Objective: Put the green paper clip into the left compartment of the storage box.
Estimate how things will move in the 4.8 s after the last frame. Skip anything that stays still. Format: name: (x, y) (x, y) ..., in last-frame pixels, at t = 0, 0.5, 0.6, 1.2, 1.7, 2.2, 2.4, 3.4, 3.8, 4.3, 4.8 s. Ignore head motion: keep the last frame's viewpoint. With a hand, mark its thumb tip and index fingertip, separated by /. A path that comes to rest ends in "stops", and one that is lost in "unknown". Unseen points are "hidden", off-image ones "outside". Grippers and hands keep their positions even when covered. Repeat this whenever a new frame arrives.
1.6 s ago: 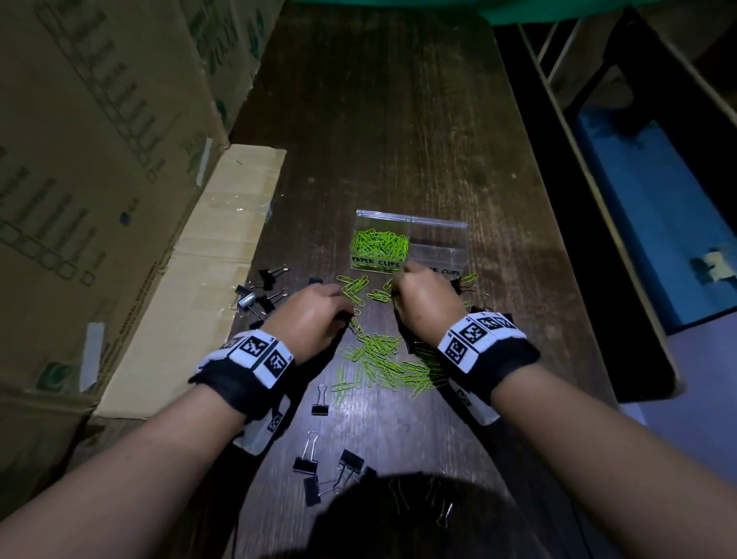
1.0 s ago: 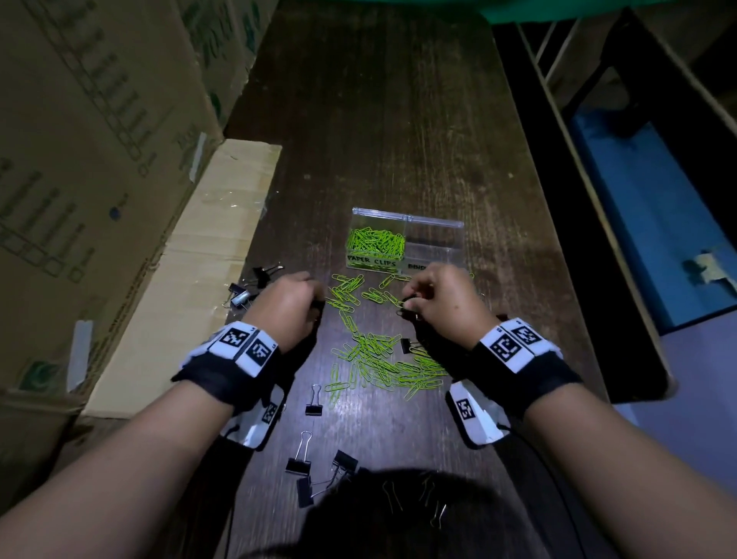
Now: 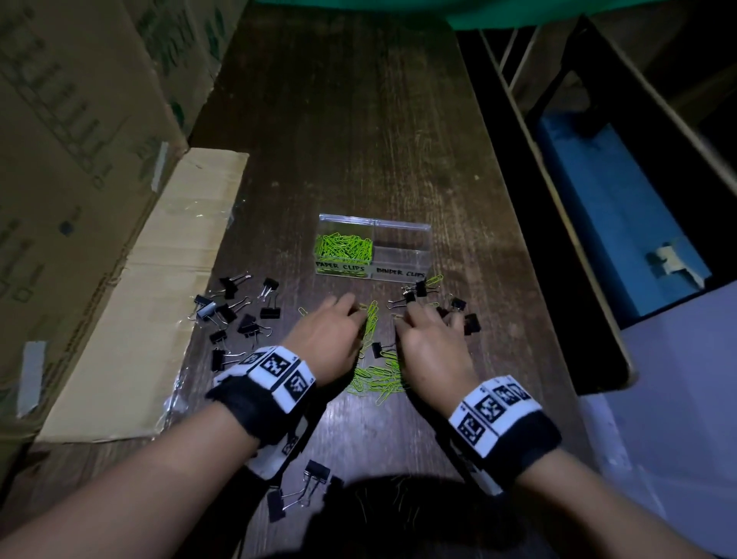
bunch of green paper clips: (368, 323) hidden hidden hidden (358, 350) (329, 363) (320, 359) (304, 239) (339, 241) hidden hidden
bunch of green paper clips: (378, 378) (378, 378) (378, 378) (378, 378) (378, 378) (358, 388) (368, 384) stops
left hand: (362, 339)/(363, 319) (385, 329)/(396, 299) (377, 330)/(389, 301) (399, 316)/(400, 310) (346, 348)/(355, 331) (343, 408)/(336, 316) (337, 378)/(331, 332) (323, 257)/(319, 250) (354, 260)/(351, 241) (359, 365)/(360, 355) (383, 371)/(396, 363)
right hand: (412, 361)/(404, 348) (431, 333)/(418, 316) (420, 349)/(406, 333) (434, 284)/(441, 276) (425, 321)/(426, 330) (356, 353)/(360, 331) (334, 379)/(348, 340) (351, 236)/(348, 221) (391, 320)/(389, 322) (388, 379)/(385, 369) (420, 358)/(407, 353)

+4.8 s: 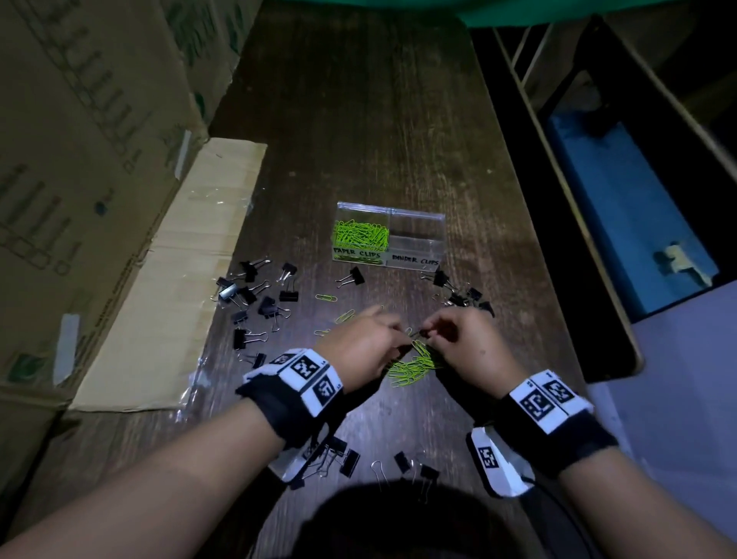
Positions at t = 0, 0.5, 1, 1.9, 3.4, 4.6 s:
bunch of green paper clips: (411, 367) (411, 367) (371, 345) (356, 340) (343, 225) hidden
left hand: (398, 352)/(411, 346) (410, 337)/(432, 310) (341, 321)/(343, 301) (304, 392)/(330, 325) (350, 251)/(351, 246) (363, 347)/(356, 334)
right hand: (434, 341)/(422, 336) (435, 340)/(425, 338) (402, 344)/(387, 339) (393, 378)/(388, 318) (362, 217)/(363, 206) (376, 349)/(380, 336)

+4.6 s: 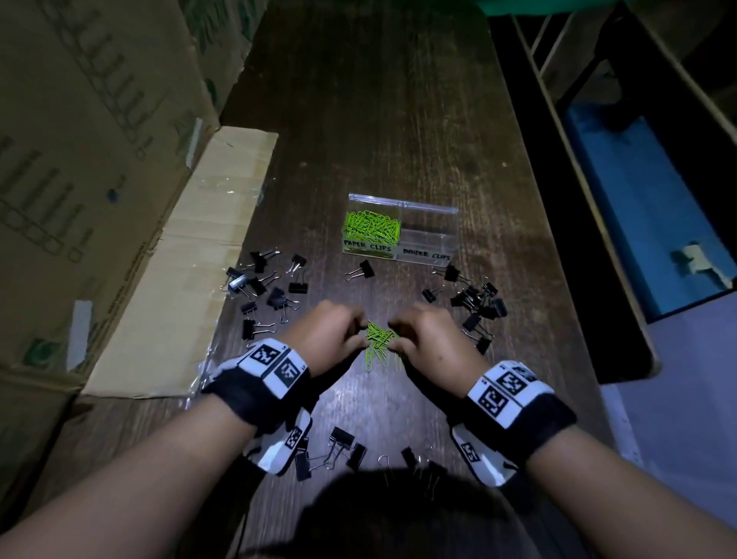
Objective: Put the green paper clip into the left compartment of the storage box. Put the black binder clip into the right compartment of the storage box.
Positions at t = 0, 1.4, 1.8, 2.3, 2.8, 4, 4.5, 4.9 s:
small bunch of green paper clips: (378, 340) (368, 229) (366, 221) hidden hidden hidden hidden hidden
few green paper clips: hidden (389, 359) (389, 359) (385, 360) (386, 374) (378, 217) hidden hidden
bunch of black binder clips: (264, 285) (264, 285) (264, 285) (264, 285) (264, 285) hidden (275, 277) (360, 302)
bunch of black binder clips: (479, 301) (479, 301) (479, 301) (479, 301) (479, 301) hidden (477, 301) (425, 313)
left hand: (372, 341)/(365, 328) (378, 239)/(365, 238) (360, 229)/(362, 204) (345, 372)/(356, 360) (349, 369)/(350, 361) (364, 209)/(360, 209) (315, 284)/(277, 248) (372, 329)/(368, 297)
right hand: (384, 344)/(389, 331) (414, 268)/(416, 269) (377, 220)/(375, 208) (404, 383)/(377, 349) (402, 370)/(391, 365) (387, 225)/(380, 210) (452, 334)/(480, 269) (417, 345)/(418, 312)

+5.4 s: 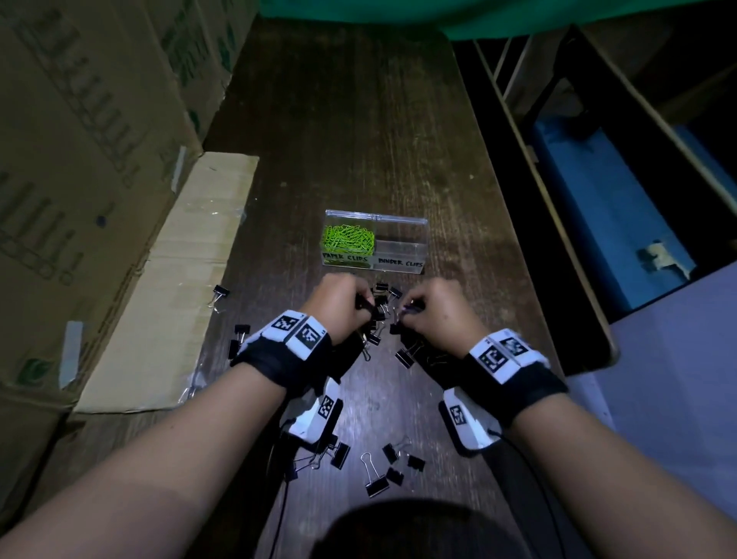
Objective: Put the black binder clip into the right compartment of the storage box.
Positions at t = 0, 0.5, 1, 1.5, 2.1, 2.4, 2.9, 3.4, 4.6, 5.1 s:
bunch of black binder clips: (365, 303) (402, 213) (390, 246) (390, 246) (390, 246) hidden hidden hidden hidden hidden
bunch of black binder clips: (412, 307) (422, 222) (400, 249) (400, 249) (400, 249) hidden hidden hidden hidden hidden
bunch of black binder clips: hidden hidden (381, 309) (350, 315) (372, 312) (389, 239) (408, 248) (396, 246) stops
bunch of black binder clips: (322, 455) (322, 455) (322, 455) (322, 455) (322, 455) (322, 455) (322, 455) (322, 455) (325, 422) (353, 352)
left hand: (367, 312)/(371, 311) (401, 219)/(405, 218) (315, 277)/(299, 275) (344, 367)/(339, 275) (357, 320)/(359, 310) (369, 270)/(373, 258) (411, 238)/(405, 222) (305, 433)/(278, 362) (339, 424)/(313, 357) (349, 367)/(319, 318)
right hand: (403, 319)/(396, 314) (421, 230)/(414, 216) (400, 382)/(404, 304) (360, 361)/(349, 288) (390, 318)/(387, 318) (408, 233)/(406, 224) (427, 262)/(413, 247) outside/(364, 462) (377, 384)/(378, 353) (383, 359)/(385, 301)

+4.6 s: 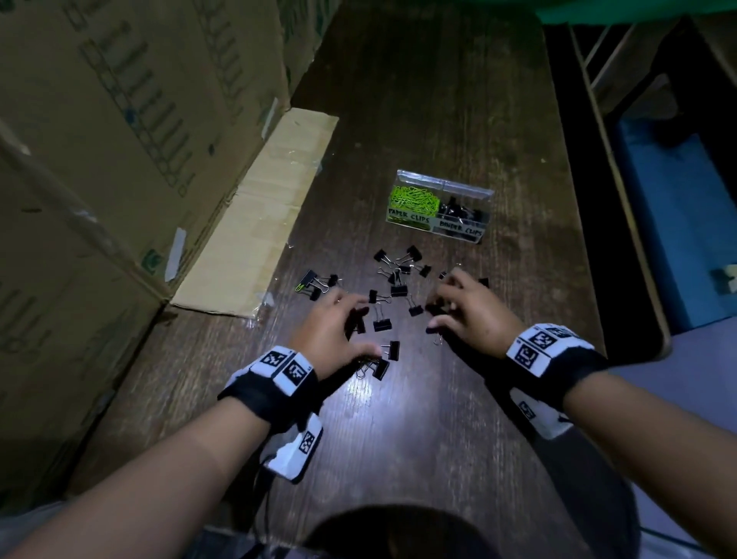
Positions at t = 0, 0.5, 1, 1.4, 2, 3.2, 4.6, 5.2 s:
bunch of black binder clips: (374, 352) (404, 301) (417, 286) (426, 279) (441, 242) (464, 206) (464, 206) hidden
bunch of black binder clips: hidden hidden hidden hidden (429, 288) (426, 293) (435, 282) (478, 191)
left hand: (389, 352)/(372, 294) (401, 311)/(378, 266) (412, 318)/(411, 238) (417, 299)/(414, 270) (425, 249)/(427, 243) (429, 293)/(424, 248) (428, 278)/(429, 267) (475, 209)/(478, 187)
right hand: (425, 329)/(429, 304) (433, 311)/(441, 262) (424, 330)/(424, 236) (422, 308)/(420, 270) (463, 249)/(462, 241) (436, 343)/(425, 268) (450, 299)/(449, 295) (489, 178)/(488, 180)

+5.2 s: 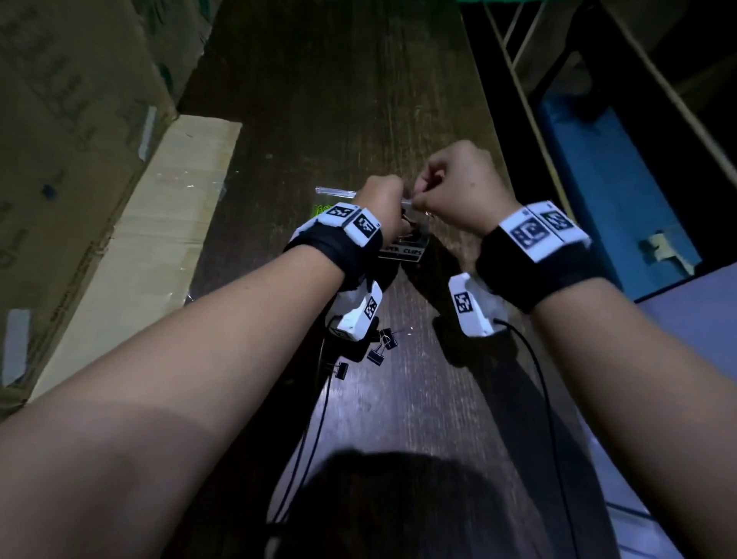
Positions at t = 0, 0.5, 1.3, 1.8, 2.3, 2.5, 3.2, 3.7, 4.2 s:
bunch of black binder clips: (409, 210) (393, 226) (393, 226) hidden hidden hidden hidden hidden hidden
few black binder clips: (378, 348) (378, 348) (362, 348) (367, 346) (395, 336) (408, 316) (421, 218) (397, 221) (397, 221)
few black binder clips: hidden hidden (228, 338) (228, 338) (228, 338) (228, 338) (222, 333) (218, 329) (301, 323)
left hand: (409, 228)/(409, 200) (349, 385)/(371, 289) (351, 356)/(348, 348) (364, 364)/(367, 341) (360, 335)/(352, 332) (351, 316)/(352, 322) (405, 215)/(419, 208) (219, 338)/(210, 306) (297, 347)/(304, 309)
right hand: (419, 194)/(418, 197) (396, 270)/(384, 257) (378, 354)/(380, 346) (380, 354)/(364, 340) (399, 344)/(393, 340) (405, 326)/(398, 316) (449, 223)/(426, 212) (280, 336)/(260, 306) (313, 338)/(311, 316)

